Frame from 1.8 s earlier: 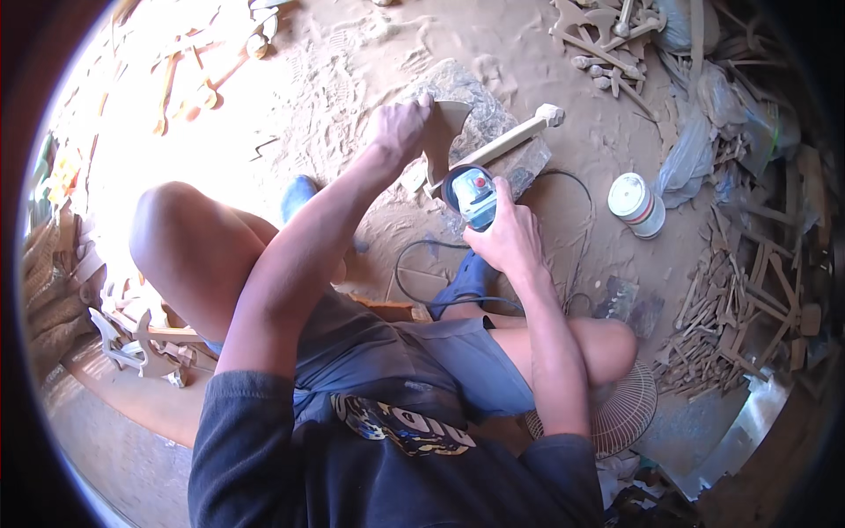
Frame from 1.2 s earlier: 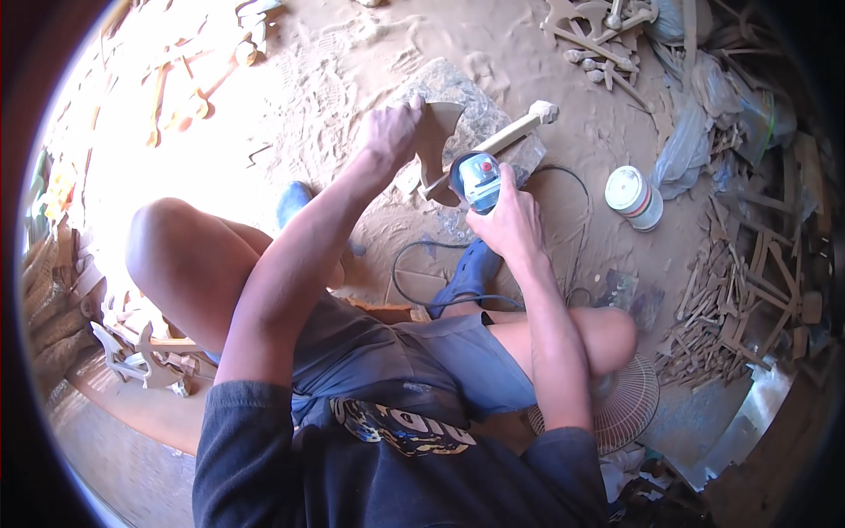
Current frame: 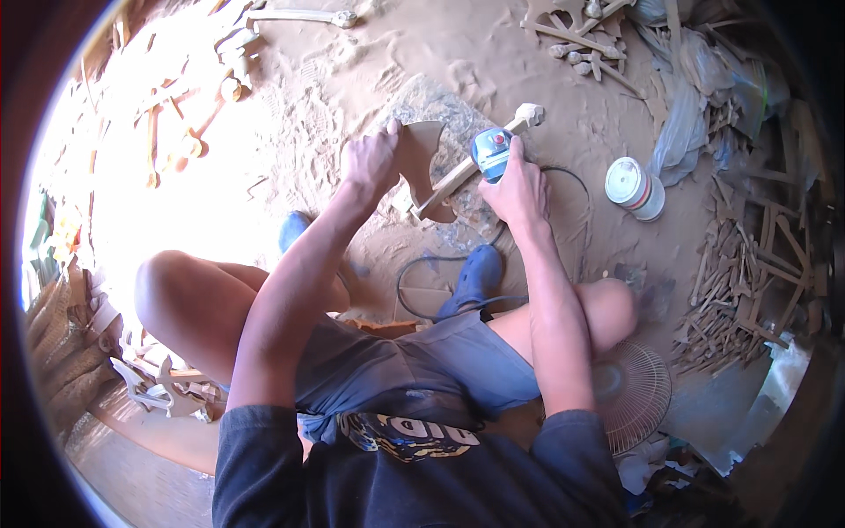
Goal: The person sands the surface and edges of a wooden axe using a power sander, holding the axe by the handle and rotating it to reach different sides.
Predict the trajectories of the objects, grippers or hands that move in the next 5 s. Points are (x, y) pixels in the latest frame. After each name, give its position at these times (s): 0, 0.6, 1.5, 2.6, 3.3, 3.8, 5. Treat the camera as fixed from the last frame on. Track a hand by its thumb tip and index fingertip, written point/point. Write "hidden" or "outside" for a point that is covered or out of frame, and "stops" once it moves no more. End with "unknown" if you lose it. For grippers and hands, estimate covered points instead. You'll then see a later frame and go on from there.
angle grinder power sander: (494, 154) (583, 148) (608, 194) (395, 199) (403, 186) (430, 177) (477, 152)
wooden axe with knobbed handle: (456, 177) (462, 176) (446, 171) (440, 169) (446, 165) (414, 190) (429, 176)
left hand: (385, 157)/(391, 124) (391, 175)/(389, 144) (440, 238)/(435, 238) (454, 249)/(441, 244) stops
right hand: (489, 182)/(517, 141) (565, 170)/(607, 150) (586, 216)/(633, 193) (411, 228)/(407, 170) (413, 220)/(420, 159) (436, 208)/(448, 151) (475, 181)/(501, 138)

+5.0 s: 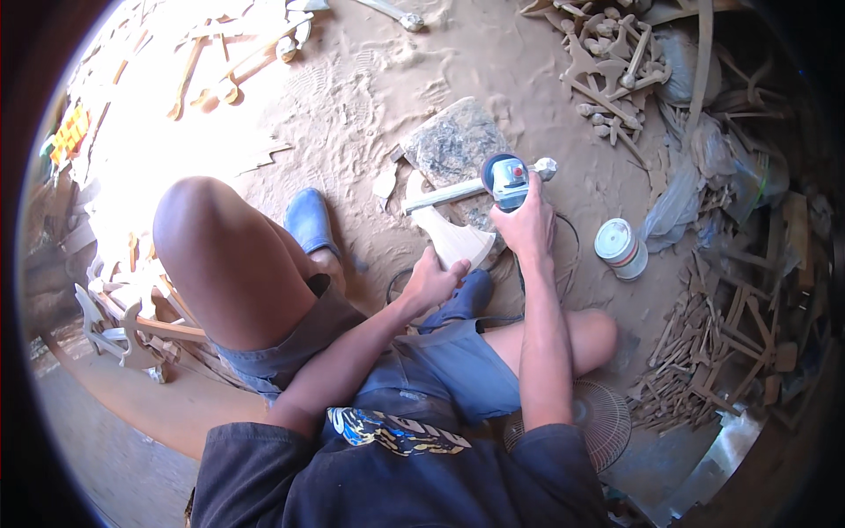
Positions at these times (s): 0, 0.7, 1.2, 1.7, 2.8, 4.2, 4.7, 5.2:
angle grinder power sander: (508, 182) (522, 187) (521, 185) (485, 199) (442, 181) (467, 201) (481, 203) (485, 193)
wooden axe with knobbed handle: (459, 191) (461, 192) (464, 191) (446, 191) (490, 176) (490, 176) (489, 174) (440, 191)
left hand: (468, 261)/(451, 261) (468, 262)/(456, 268) (454, 265)/(449, 245) (441, 254)/(440, 237) (437, 245)/(432, 228) stops
right hand: (500, 207)/(531, 175) (511, 209)/(546, 180) (511, 212)/(548, 182) (479, 228)/(512, 186) (445, 218)/(474, 160) (457, 234)/(490, 194) (467, 233)/(505, 196) (472, 220)/(511, 183)

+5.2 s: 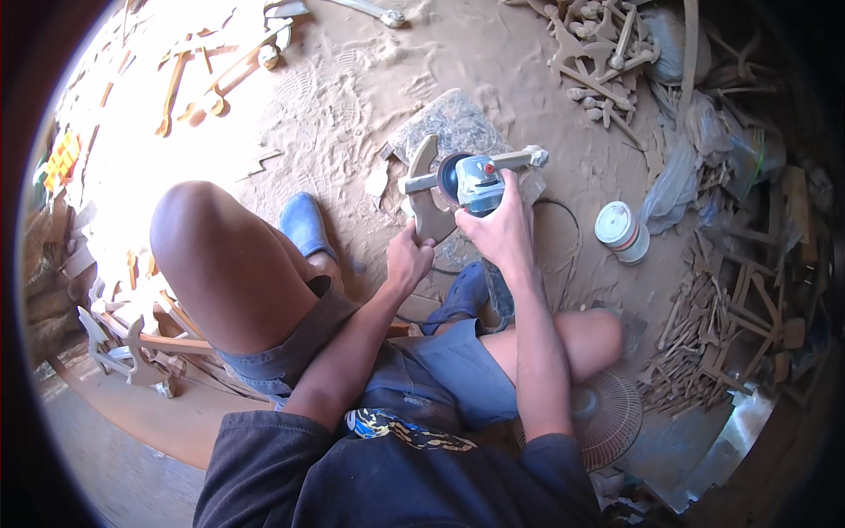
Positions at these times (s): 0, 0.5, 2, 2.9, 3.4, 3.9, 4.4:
angle grinder power sander: (477, 183) (489, 170) (592, 188) (652, 230) (656, 228) (662, 254) (592, 242)
wooden axe with knobbed handle: (433, 185) (441, 180) (449, 164) (563, 133) (568, 150) (582, 121) (492, 166)
left hand: (430, 243)/(423, 226) (429, 244)/(422, 227) (435, 235)/(428, 229) (505, 103)/(491, 88) (521, 123)/(512, 106) (553, 29)/(524, 33) (527, 161)/(515, 160)
right hand: (465, 212)/(503, 172) (480, 197)/(516, 164) (572, 202)/(613, 190) (626, 241)/(662, 230) (626, 238)/(673, 229) (639, 257)/(669, 254) (569, 253)/(609, 244)

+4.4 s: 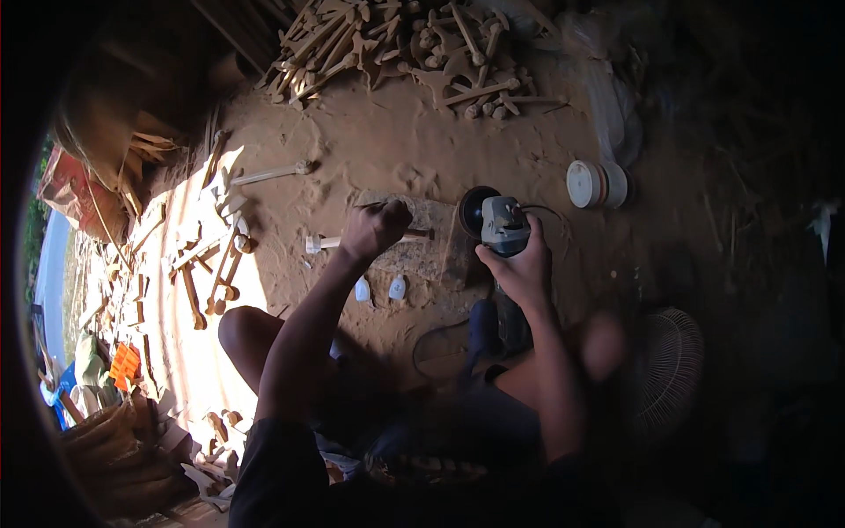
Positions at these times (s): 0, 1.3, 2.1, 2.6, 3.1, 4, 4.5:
angle grinder power sander: (500, 226) (461, 254) (528, 221) (481, 223) (466, 229) (504, 202) (603, 240)
wooden axe with knobbed handle: (383, 235) (385, 230) (388, 233) (377, 223) (354, 213) (281, 217) (192, 358)
left hand: (404, 213)/(394, 219) (410, 266)/(408, 260) (388, 246)/(383, 224) (377, 240)/(380, 237) (375, 233)/(375, 231) (345, 207)/(346, 204) (268, 289)/(260, 274)
right hand: (483, 250)/(523, 215) (451, 271)/(473, 247) (507, 232)/(535, 217) (467, 241)/(490, 212) (454, 250)/(473, 221) (497, 217)/(512, 199) (644, 216)/(619, 208)

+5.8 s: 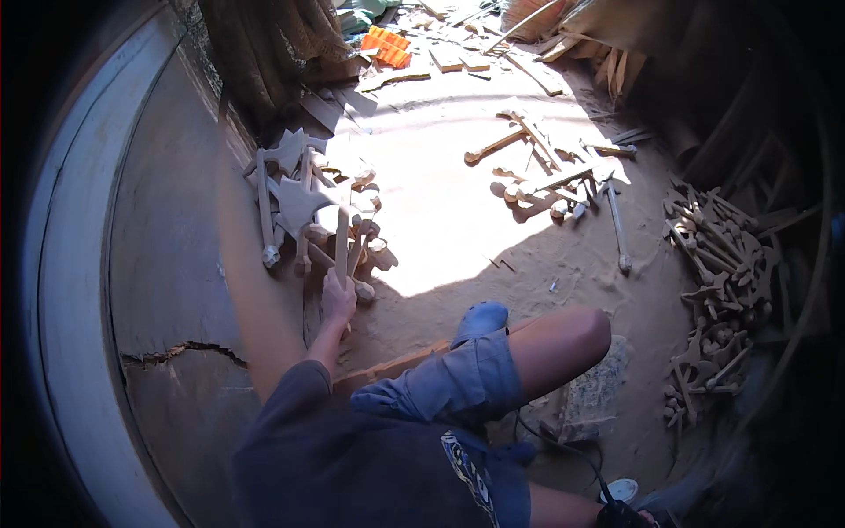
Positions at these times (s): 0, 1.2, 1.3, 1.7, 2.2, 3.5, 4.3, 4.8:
angle grinder power sander: (621, 516) (584, 475) (576, 462) (568, 438) (567, 432) (581, 442) (588, 461) (581, 430)
wooden axe with broad curved blade: (342, 242) (586, 415) (584, 413) (580, 406) (579, 402) (580, 414) (585, 408) (599, 397)
left hand: (336, 279)/(324, 274) (554, 371)/(561, 372) (548, 365)/(560, 367) (550, 360)/(563, 362) (550, 359)/(563, 362) (548, 358)/(559, 361) (537, 370)/(536, 364) (573, 356)/(571, 352)
right hand: (656, 517)/(654, 498) (573, 467)/(587, 485) (562, 453)/(580, 471) (554, 434)/(574, 451) (551, 431)/(572, 445) (565, 440)/(583, 456) (577, 452)/(591, 472) (565, 431)/(588, 444)

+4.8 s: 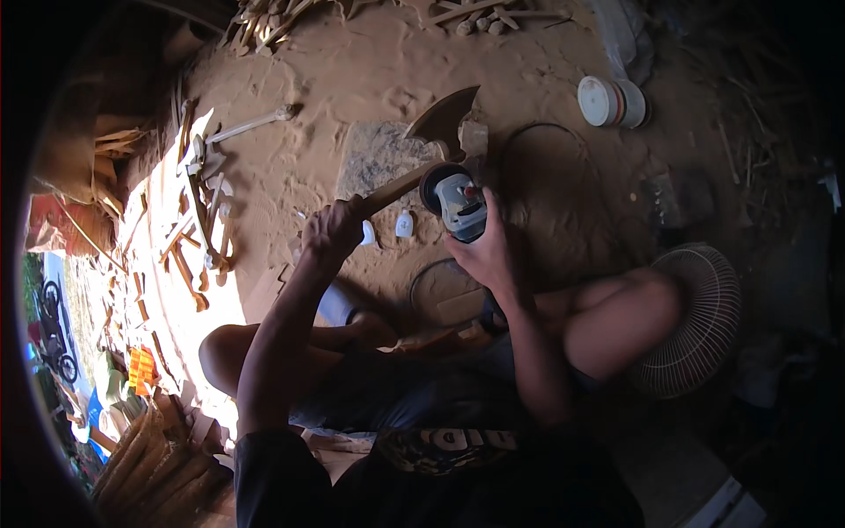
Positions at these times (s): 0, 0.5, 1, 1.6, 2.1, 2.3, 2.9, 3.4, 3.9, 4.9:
angle grinder power sander: (458, 203) (446, 204) (450, 217) (428, 221) (446, 211) (448, 212) (487, 202) (476, 193) (474, 195) (496, 188)
left hand: (356, 209)/(353, 208) (359, 217)/(359, 213) (349, 220)/(348, 218) (346, 225)/(340, 225) stops
right hand: (450, 235)/(488, 188) (438, 233)/(471, 188) (435, 245)/(472, 202) (418, 252)/(450, 205) (434, 239)/(468, 198) (437, 243)/(469, 203) (470, 227)/(515, 195) (463, 221)/(503, 186) (461, 222)/(502, 188) (481, 198)/(508, 190)

